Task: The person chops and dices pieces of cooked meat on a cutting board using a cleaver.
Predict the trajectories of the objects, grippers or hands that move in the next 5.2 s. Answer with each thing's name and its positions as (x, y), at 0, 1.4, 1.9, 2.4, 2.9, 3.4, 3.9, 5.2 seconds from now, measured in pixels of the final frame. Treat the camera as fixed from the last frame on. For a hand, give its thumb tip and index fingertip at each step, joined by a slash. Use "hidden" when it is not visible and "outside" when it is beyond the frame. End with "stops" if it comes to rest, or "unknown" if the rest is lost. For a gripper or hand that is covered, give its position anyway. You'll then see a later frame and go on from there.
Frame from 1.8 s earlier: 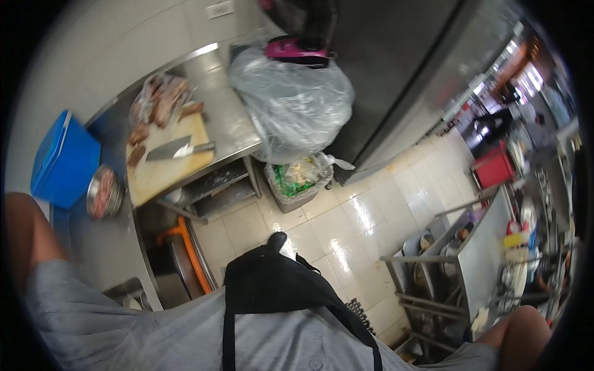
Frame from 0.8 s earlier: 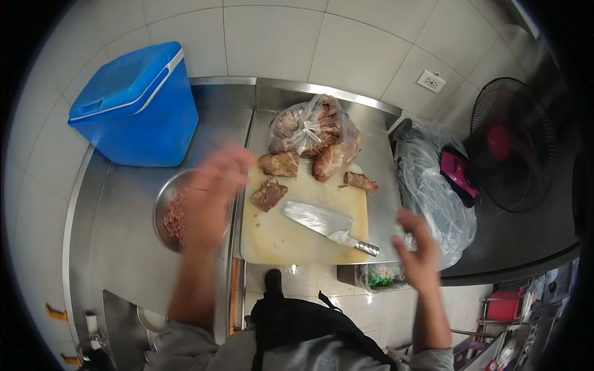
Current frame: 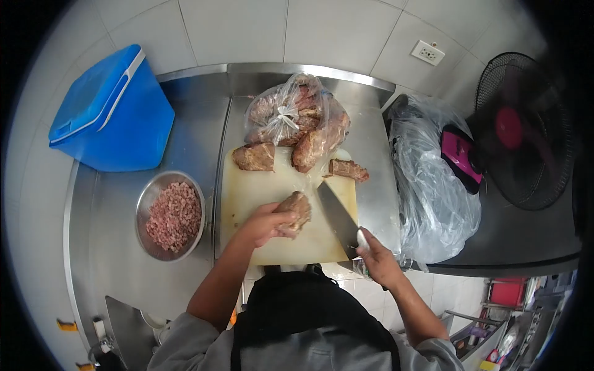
steel cleaver: (342, 223) (344, 237) (330, 226) (308, 215) (300, 211) (332, 205) (336, 226) (308, 213)
small piece of cooked meat: (294, 212) (317, 235) (314, 231) (303, 222) (302, 222) (309, 226) (307, 221) (308, 217)
left hand: (294, 215)/(297, 209) (313, 231)/(317, 222) (308, 225)/(312, 218) (295, 218)/(298, 210) (289, 219)/(293, 212) (297, 235)/(304, 230) (282, 216)/(285, 209) (294, 222)/(296, 217)
right hand: (361, 251)/(362, 237) (363, 254)/(373, 256) (347, 246)/(356, 245) (325, 241)/(330, 241) (321, 238)/(322, 234) (346, 236)/(352, 231) (351, 249)/(359, 246) (325, 233)/(332, 232)

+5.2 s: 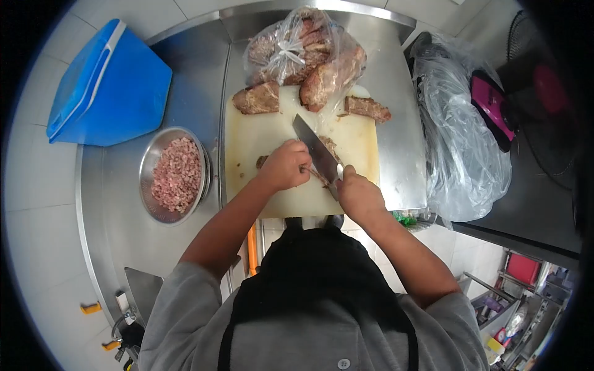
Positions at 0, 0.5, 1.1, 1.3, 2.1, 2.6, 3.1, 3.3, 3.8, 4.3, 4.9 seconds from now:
steel cleaver: (321, 158) (361, 175) (343, 168) (337, 165) (345, 148) (357, 172) (350, 169) (348, 168) (329, 152) (361, 147) (353, 161)
small piece of cooked meat: (320, 162) (325, 160) (323, 166) (322, 166) (327, 164) (329, 159) (327, 163) (326, 163) (323, 158) (332, 152) (335, 161)
left hand: (304, 169)/(307, 163) (308, 171)/(307, 164) (316, 161)/(318, 153) (316, 162)/(317, 152) (312, 181)/(319, 174) (311, 161)/(316, 154) (318, 156)/(320, 149) (318, 156)/(320, 149) (312, 153)/(317, 147) (308, 169)/(311, 163) (326, 155)/(328, 148)
right hand: (341, 182)/(348, 180) (377, 193)/(387, 191) (366, 191)/(375, 190) (358, 188)/(365, 186) (361, 181)/(371, 180) (377, 195)/(385, 194) (373, 193)/(382, 192) (369, 192)/(379, 191) (346, 183)/(355, 183) (379, 176)/(389, 176) (376, 184)/(385, 180)

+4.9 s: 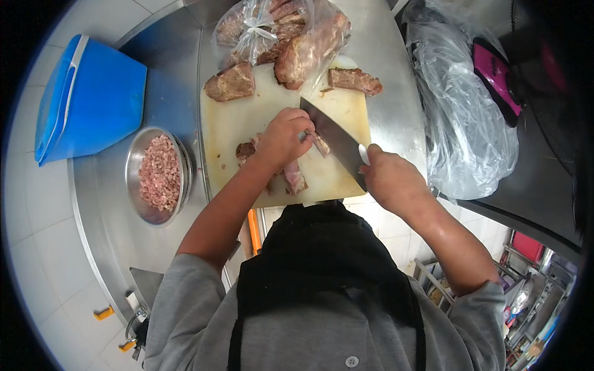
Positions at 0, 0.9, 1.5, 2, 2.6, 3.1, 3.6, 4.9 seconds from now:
steel cleaver: (338, 144) (363, 126) (393, 148) (349, 142) (327, 129) (336, 118) (352, 138) (325, 120)
clear plastic bag of meat: (282, 35) (282, 35) (285, 21) (280, 25) stops
thick chunk of cooked meat: (230, 83) (230, 83) (215, 77) (224, 75) stops
left hand: (309, 137)/(310, 129) (283, 119)/(278, 101) (277, 35)/(283, 1) (313, 134)/(314, 128) (307, 130)/(310, 127) (292, 129)/(299, 119) (299, 142)/(304, 137) (309, 127)/(313, 126)
right hand: (366, 168)/(376, 163) (382, 161)/(395, 163) (408, 179)/(418, 182) (378, 166)/(386, 162) (354, 161)/(360, 158) (362, 152)/(370, 147) (377, 168)/(386, 163) (343, 153)/(353, 153)

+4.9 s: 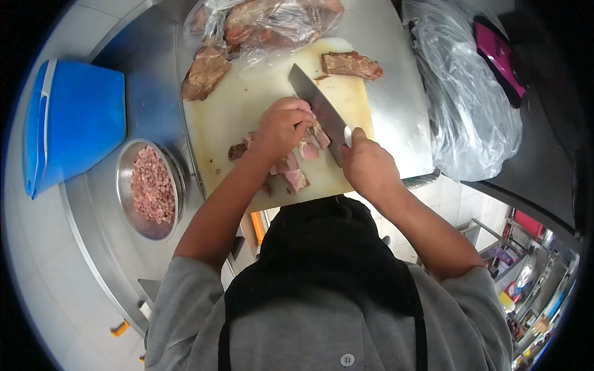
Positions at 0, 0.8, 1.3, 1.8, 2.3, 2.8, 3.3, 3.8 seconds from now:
steel cleaver: (324, 113) (348, 128) (334, 118) (340, 124) (337, 127) (330, 117) (320, 119) (328, 127)
small piece of cooked meat: (317, 133) (330, 139) (327, 139) (326, 136) stops
left hand: (307, 122)/(310, 120) (326, 136)/(329, 131) (324, 134)/(328, 128) (315, 145)/(320, 140) (320, 143)/(322, 131) (317, 144)/(317, 134) (315, 141)/(311, 130) (313, 136)/(312, 131)
right hand: (346, 149)/(357, 148) (386, 160)/(389, 154) (359, 151)/(369, 145) (381, 155)/(381, 150) (382, 160)/(381, 152) (376, 150)/(378, 145) (367, 155)/(366, 149) (374, 157)/(372, 150)

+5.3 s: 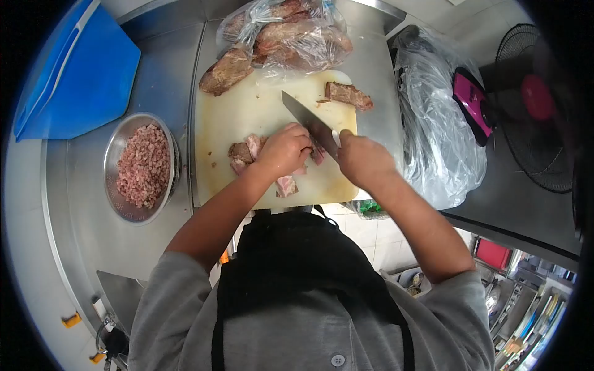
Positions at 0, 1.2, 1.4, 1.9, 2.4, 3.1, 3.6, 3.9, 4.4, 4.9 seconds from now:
steel cleaver: (316, 127) (326, 140) (327, 145) (323, 143) (321, 138) (316, 142) (326, 156) (324, 153) (323, 152) (317, 143)
small piece of cooked meat: (316, 152) (326, 161) (326, 160) (324, 162) (320, 160) (326, 136) stops
left hand: (308, 149)/(309, 146) (319, 168)/(321, 160) (318, 167)/(320, 160) (315, 163)/(314, 160) (304, 151)/(307, 150) (273, 139)/(279, 124) (283, 197)/(289, 155) (310, 175)/(303, 138) (304, 173)/(312, 159) (304, 165)/(307, 163)
right hand: (340, 151)/(350, 147) (354, 168)/(356, 165) (356, 176)/(356, 172) (352, 170)/(353, 167) (336, 179)/(347, 175) (340, 178)/(347, 173) (342, 184)/(351, 181) (343, 180)/(353, 175) (344, 181)/(353, 175) (350, 173)/(353, 169)

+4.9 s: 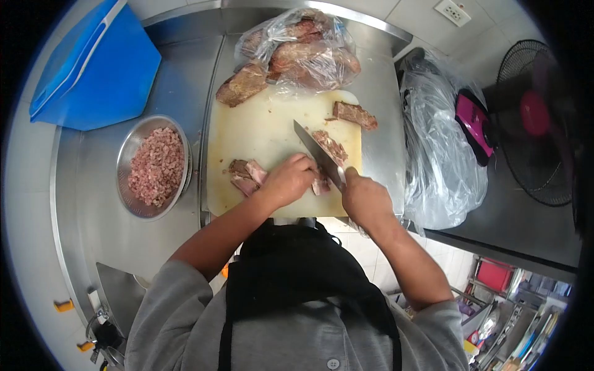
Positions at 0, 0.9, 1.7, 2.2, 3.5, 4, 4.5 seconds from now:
steel cleaver: (323, 158) (314, 163) (325, 179) (327, 180) (312, 162) (313, 170) (315, 171)
left hand: (309, 178)/(312, 176) (308, 177)/(311, 175) (303, 176)/(307, 175) (304, 176)/(308, 173) (298, 170)/(299, 166) (297, 171)/(299, 170) (296, 173)/(298, 172)
right hand: (352, 188)/(355, 183) (339, 200)/(342, 196) (355, 213)/(355, 208) (358, 213)/(359, 208) (335, 192)/(342, 186) (340, 203)/(342, 198) (341, 204)/(347, 201)

